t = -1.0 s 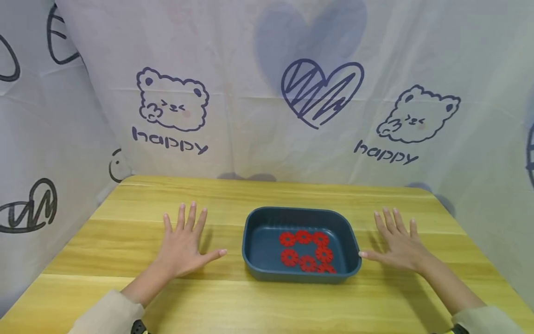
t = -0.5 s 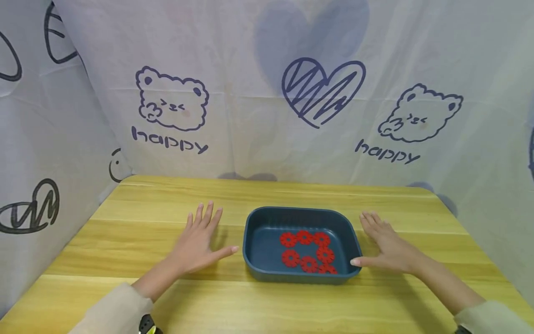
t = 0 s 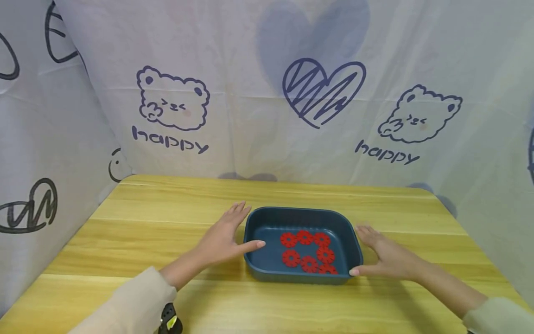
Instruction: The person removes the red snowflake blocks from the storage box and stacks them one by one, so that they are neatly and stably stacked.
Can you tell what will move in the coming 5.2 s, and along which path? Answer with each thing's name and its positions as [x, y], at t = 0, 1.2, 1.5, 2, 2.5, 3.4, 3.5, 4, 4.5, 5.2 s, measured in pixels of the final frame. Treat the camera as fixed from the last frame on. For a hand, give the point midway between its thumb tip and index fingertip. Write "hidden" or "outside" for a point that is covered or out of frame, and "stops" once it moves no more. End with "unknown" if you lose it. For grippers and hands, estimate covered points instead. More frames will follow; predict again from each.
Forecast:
red snowflake block: [289, 240] [289, 240] [289, 239] [289, 240] [290, 238] [280, 236] [277, 236] [261, 236] [242, 237] [215, 248]
left hand: [256, 221] [287, 229] [285, 236] [284, 239] [285, 239] [277, 234] [275, 234] [259, 234] [240, 235] [216, 246]

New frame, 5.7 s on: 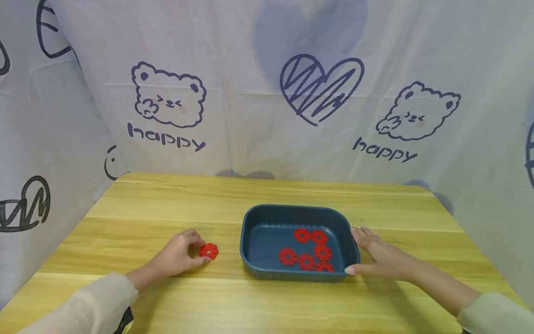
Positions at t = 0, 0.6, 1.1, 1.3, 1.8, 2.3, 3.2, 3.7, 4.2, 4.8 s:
red snowflake block: [287, 257] [287, 257] [287, 257] [287, 257] [287, 257] [287, 257] [287, 257] [287, 255] [287, 253] [288, 243]
left hand: [209, 250] [209, 249] [222, 225] [231, 219] [261, 223] [281, 230] [283, 246] [282, 249] [282, 247] [283, 239]

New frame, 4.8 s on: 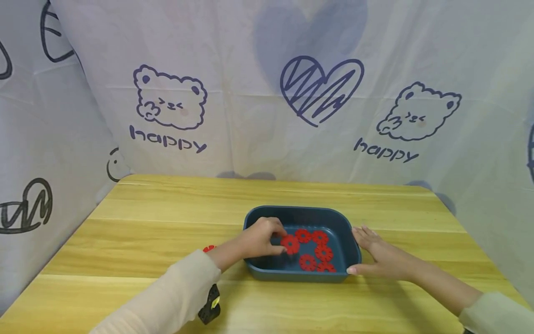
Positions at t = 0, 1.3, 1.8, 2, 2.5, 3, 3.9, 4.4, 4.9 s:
red snowflake block: [290, 244] [257, 235] [241, 235] [233, 234] [217, 245] [211, 252] stops
left hand: [285, 240] [252, 234] [237, 234] [230, 234] [215, 244] [208, 250] stops

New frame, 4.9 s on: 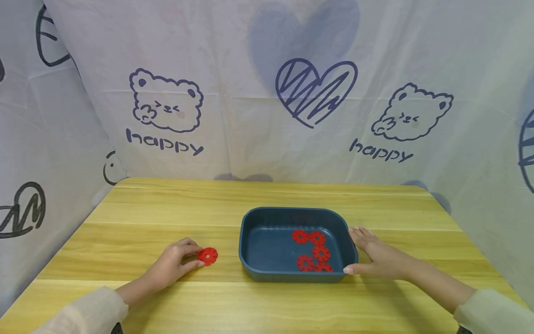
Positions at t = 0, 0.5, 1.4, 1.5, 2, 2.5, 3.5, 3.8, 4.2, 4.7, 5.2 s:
left hand: [206, 252] [210, 234] [240, 220] [245, 221] [267, 225] [287, 233] [299, 256] [298, 256] [298, 255] [300, 255] [305, 257]

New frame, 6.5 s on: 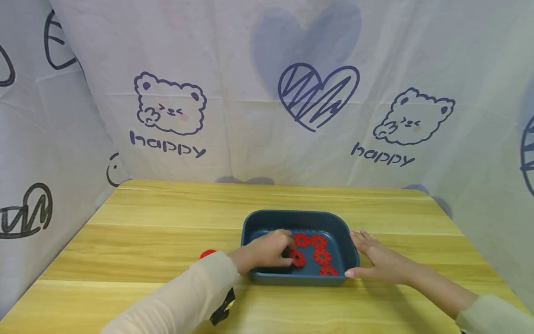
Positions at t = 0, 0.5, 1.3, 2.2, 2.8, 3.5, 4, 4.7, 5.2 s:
red snowflake block: [296, 258] [291, 245] [270, 236] [235, 234] [216, 246] [210, 256] stops
left hand: [291, 251] [286, 241] [265, 234] [232, 233] [215, 245] [209, 252] stops

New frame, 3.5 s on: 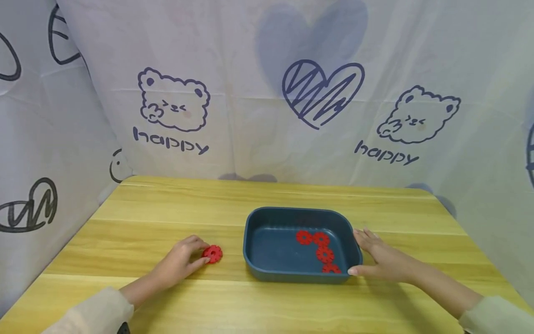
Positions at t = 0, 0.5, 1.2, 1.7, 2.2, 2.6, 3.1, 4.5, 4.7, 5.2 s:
left hand: [212, 249] [210, 250] [210, 250] [210, 252] [208, 253] [211, 243] [229, 225] [288, 217] [295, 219] [306, 226]

